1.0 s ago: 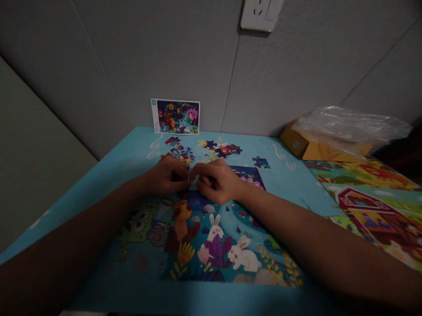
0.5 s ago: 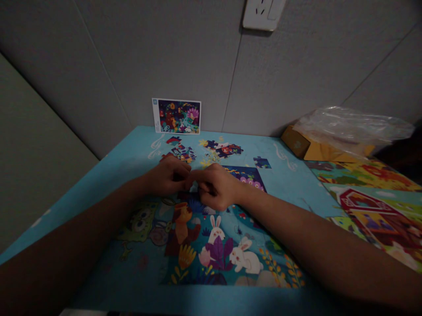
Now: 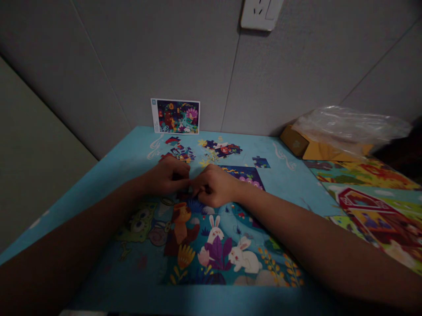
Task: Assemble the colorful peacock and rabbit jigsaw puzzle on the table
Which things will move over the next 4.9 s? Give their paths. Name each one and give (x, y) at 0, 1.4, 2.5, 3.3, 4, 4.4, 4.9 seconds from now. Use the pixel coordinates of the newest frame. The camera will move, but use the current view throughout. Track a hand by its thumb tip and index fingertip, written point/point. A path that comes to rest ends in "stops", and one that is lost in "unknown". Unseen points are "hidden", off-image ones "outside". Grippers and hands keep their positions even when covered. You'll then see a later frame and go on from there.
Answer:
red and navy puzzle piece: (225, 151) (225, 151) (225, 151) (218, 152) (212, 151) (199, 159) (192, 157)
left hand: (193, 184)/(179, 190) (193, 182)/(181, 188) (193, 181)/(180, 187) (196, 194)/(186, 200) (197, 181)/(185, 188) (196, 164)/(193, 161) (194, 163)/(185, 168)
right hand: (202, 195)/(197, 199) (213, 154)/(211, 160) (204, 175)/(209, 174) (215, 159)/(217, 148) (217, 156)/(209, 142) (206, 152)/(204, 151) (198, 158)/(198, 154)

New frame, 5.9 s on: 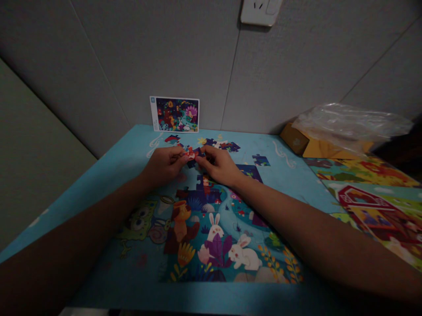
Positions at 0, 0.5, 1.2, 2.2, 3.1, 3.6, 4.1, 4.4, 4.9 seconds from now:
red and navy puzzle piece: (192, 155) (247, 150) (249, 152) (212, 151) (206, 158) stops
dark blue puzzle piece: (261, 160) (261, 160) (257, 156) hidden hidden hidden hidden hidden (229, 145)
dark maroon puzzle piece: (233, 147) (233, 147) (233, 147) hidden (228, 146) (226, 144) (211, 147) (207, 150) (210, 154)
left hand: (190, 158)/(180, 167) (193, 161)/(188, 166) (193, 162)/(188, 167) stops
right hand: (195, 160)/(197, 162) (243, 153)/(256, 155) (246, 153)/(250, 151) (214, 150)/(211, 144) (227, 147)/(230, 142) (229, 147)/(228, 136) (213, 150)/(208, 147) (211, 150)/(206, 146) (228, 149)/(234, 138)

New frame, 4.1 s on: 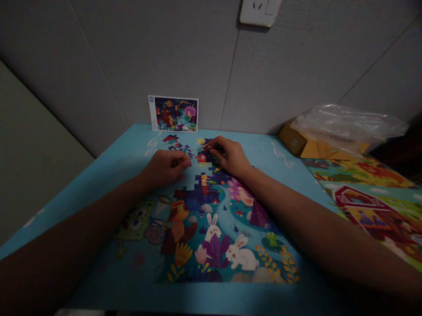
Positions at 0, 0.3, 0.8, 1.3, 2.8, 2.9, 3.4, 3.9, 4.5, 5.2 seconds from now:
red and navy puzzle piece: (204, 158) (204, 158) (204, 158) (204, 158) (226, 147) (226, 145) hidden hidden hidden hidden
purple puzzle piece with orange flower: (209, 142) (209, 142) (209, 142) (209, 142) (209, 142) (209, 142) (209, 142) (203, 151) (203, 156) (207, 145)
right hand: (212, 150)/(207, 147) (210, 150)/(205, 146) (227, 149)/(232, 138) (222, 145)/(230, 135) (220, 148)/(227, 145) (221, 147)/(227, 143) (212, 151)/(218, 141) (205, 159)/(207, 160) (204, 161)/(204, 154) (211, 146)/(212, 152)

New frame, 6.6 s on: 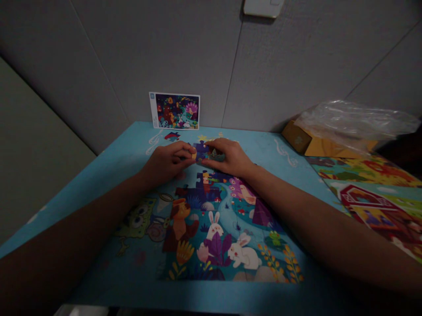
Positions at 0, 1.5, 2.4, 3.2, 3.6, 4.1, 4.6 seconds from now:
puzzle piece with light blue leaves: hidden (183, 149) (194, 152) (199, 159) (202, 155) (200, 161) (200, 161)
left hand: (196, 162)/(193, 155) (184, 154)/(184, 145) (193, 160)/(190, 147) (193, 158)/(195, 152) (197, 165)/(195, 161) (194, 165)/(199, 150) (196, 168)/(196, 154)
right hand: (201, 164)/(202, 148) (219, 143)/(228, 149) (204, 158)/(200, 145) (204, 160)/(203, 154) (211, 157)/(204, 154) (210, 162)/(200, 152) (207, 159)/(202, 155)

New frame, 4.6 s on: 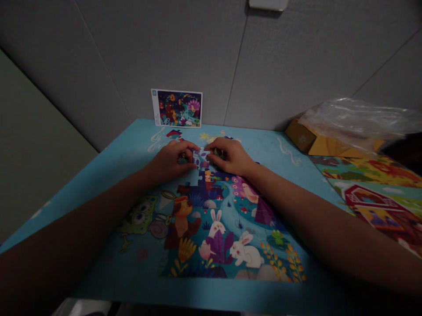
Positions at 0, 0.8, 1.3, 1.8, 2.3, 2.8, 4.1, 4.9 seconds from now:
purple puzzle piece with orange flower: hidden (189, 151) (190, 152) (190, 152) (191, 153) (194, 154) (197, 158) (200, 158)
puzzle piece with light blue leaves: (202, 159) (208, 144) (217, 145) (215, 144) (213, 145) hidden hidden hidden
left hand: (198, 165)/(198, 152) (189, 153)/(191, 139) (189, 157)/(188, 151) (186, 156)/(187, 150) (188, 157)/(190, 155) (191, 158)/(193, 151) (194, 162)/(196, 148) (196, 163)/(198, 146)
right hand: (209, 157)/(204, 152) (217, 142)/(216, 143) (225, 140)/(228, 144) (220, 141)/(220, 144) (216, 146)/(215, 150) (213, 147)/(212, 150) (210, 155)/(209, 157) (207, 154)/(203, 154)

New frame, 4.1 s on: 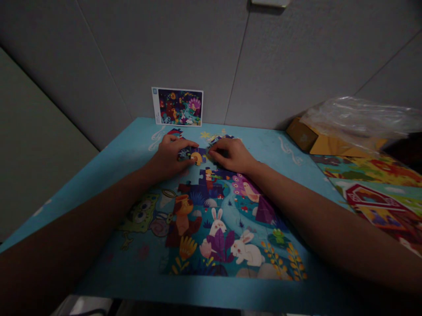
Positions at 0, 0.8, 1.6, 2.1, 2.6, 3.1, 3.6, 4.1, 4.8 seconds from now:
purple puzzle piece with orange flower: (198, 157) (201, 156) (203, 152) (204, 153) (203, 153) (204, 151) (206, 148) (202, 152) (202, 152)
dark purple puzzle piece: hidden hidden (181, 146) (180, 144) (184, 142) (194, 151) (196, 148) (192, 142) hidden
left hand: (194, 161)/(197, 147) (197, 162)/(199, 144) (183, 153)/(180, 142) (180, 148)/(179, 140) (189, 149)/(184, 137) (198, 158)/(203, 150) (195, 152)/(200, 149) (186, 147)/(197, 147) (178, 144)/(192, 145)
right hand: (211, 153)/(210, 156) (208, 153)/(204, 152) (206, 157)/(203, 146) (203, 160)/(204, 150) (203, 158)/(203, 149) (202, 157)/(208, 152) (207, 149)/(205, 149) (216, 148)/(206, 137) (216, 139)/(215, 134)

